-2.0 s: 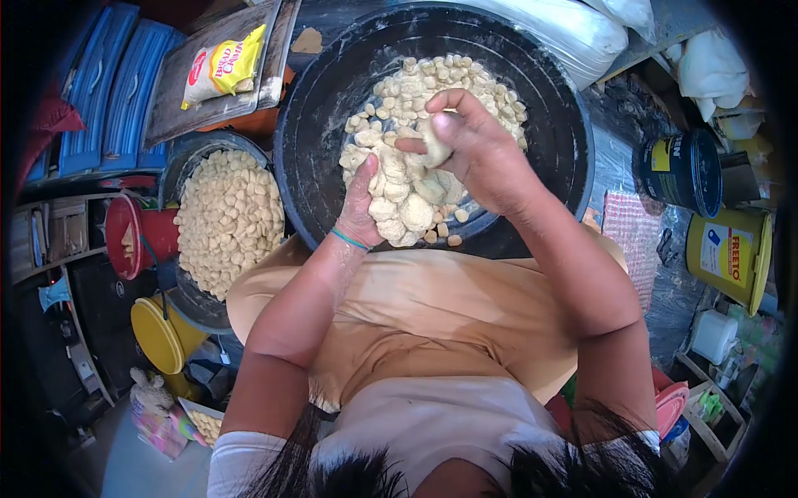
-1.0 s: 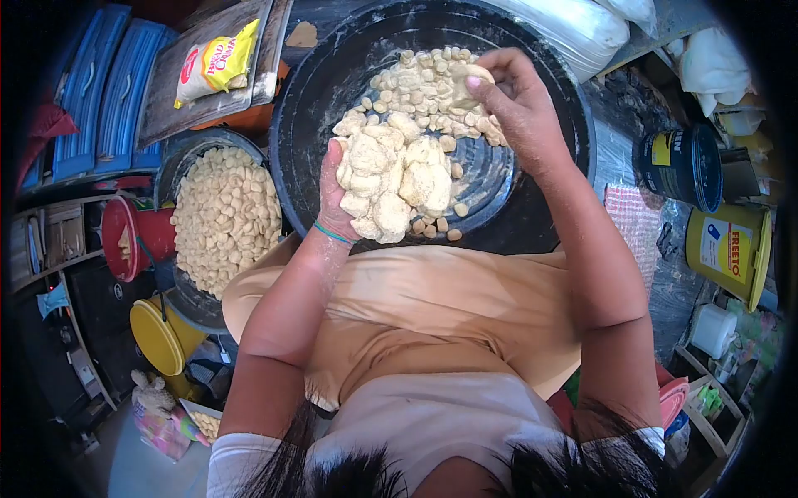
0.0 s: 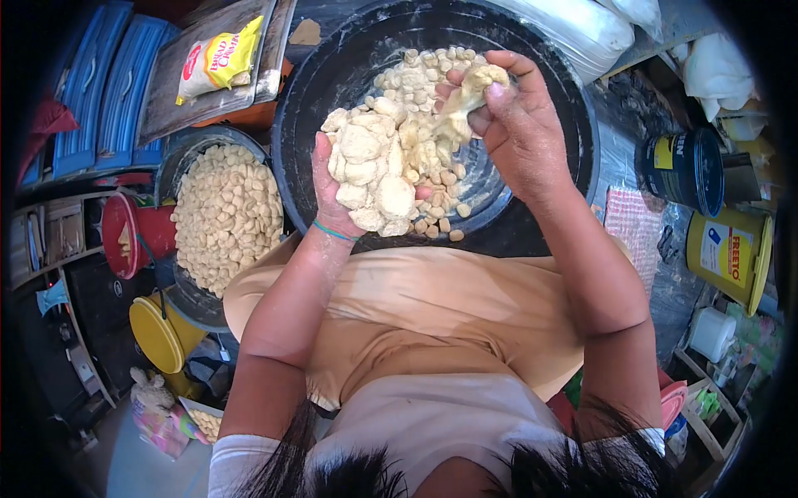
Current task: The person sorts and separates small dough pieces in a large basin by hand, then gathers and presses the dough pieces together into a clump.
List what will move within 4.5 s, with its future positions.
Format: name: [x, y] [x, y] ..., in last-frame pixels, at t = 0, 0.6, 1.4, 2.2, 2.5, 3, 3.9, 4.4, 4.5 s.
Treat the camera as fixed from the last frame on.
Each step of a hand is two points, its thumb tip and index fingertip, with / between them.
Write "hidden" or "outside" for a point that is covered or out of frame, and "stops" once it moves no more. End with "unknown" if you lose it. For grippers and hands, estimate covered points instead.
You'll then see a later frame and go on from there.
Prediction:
clump of pale dough pieces: [373, 168] [391, 166] [379, 170] [347, 160] [341, 157] [336, 158] [377, 176] stops
small dough piece: [479, 85] [464, 104] hidden hidden hidden hidden hidden hidden hidden
small dough piece: hidden hidden [451, 130] [525, 72] [546, 57] hidden hidden hidden hidden
small dough piece: hidden hidden hidden hidden hidden hidden [421, 126] [428, 132] [446, 103]
left hand: [309, 131]/[392, 109] [329, 125]/[411, 111] [314, 132]/[400, 116] [279, 130]/[356, 101] [271, 130]/[351, 99] [261, 136]/[340, 101] [319, 124]/[404, 118] [318, 130]/[392, 113] [321, 132]/[387, 115]
right hand: [495, 86]/[485, 61] [463, 109]/[459, 94] [439, 141]/[440, 105] [550, 47]/[536, 54] [564, 44]/[557, 57] [447, 149]/[434, 129] [430, 127]/[418, 113] [427, 135]/[428, 119] [446, 102]/[446, 99]

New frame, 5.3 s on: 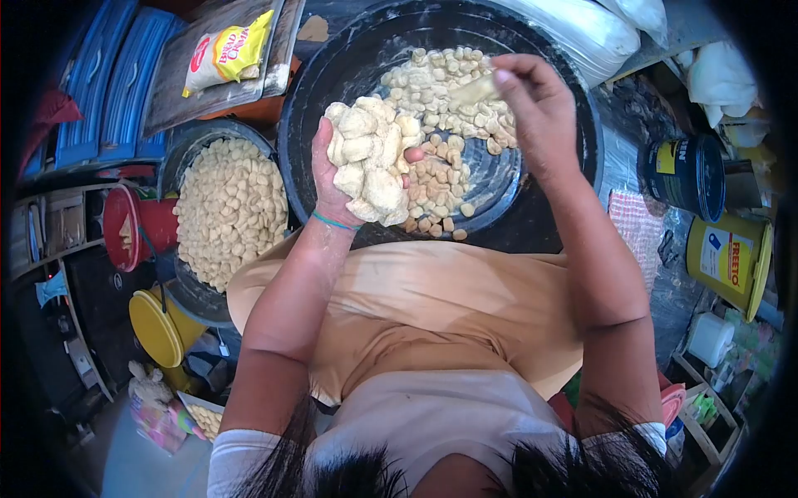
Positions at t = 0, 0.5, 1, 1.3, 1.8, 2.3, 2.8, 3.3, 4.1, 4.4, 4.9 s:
clump of pale dough pieces: [369, 159] [383, 166] [395, 172] [390, 172] [397, 172] [407, 193] [401, 175] [405, 184] [396, 180] [390, 170] [394, 167]
left hand: [312, 119]/[388, 106] [334, 116]/[427, 116] [373, 140]/[434, 135] [363, 141]/[427, 130] [376, 137]/[436, 126] [403, 148]/[446, 155] [401, 158]/[425, 139] [394, 142]/[414, 134] [378, 129]/[414, 130] [383, 135]/[413, 129] [417, 162]/[426, 138]
right hand: [499, 74]/[493, 66] [451, 123]/[445, 95] [455, 118]/[451, 107] [468, 110]/[461, 89] [473, 107]/[469, 100] [431, 168]/[420, 149] [468, 174]/[458, 165] [476, 244]/[394, 179] [422, 199]/[411, 174] [433, 143]/[442, 131] [427, 182]/[442, 153]

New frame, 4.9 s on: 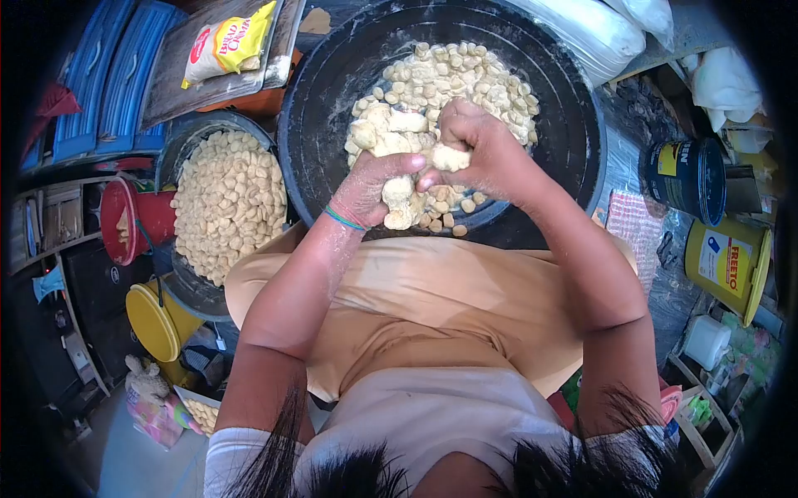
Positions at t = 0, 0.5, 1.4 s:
clump of pale dough pieces: [398, 162] [398, 166] [417, 186]
left hand: [422, 158]/[430, 132] [415, 150]/[426, 129] [429, 167]/[445, 153]
right hand: [431, 178]/[447, 149] [435, 170]/[422, 142] [438, 158]/[428, 137]

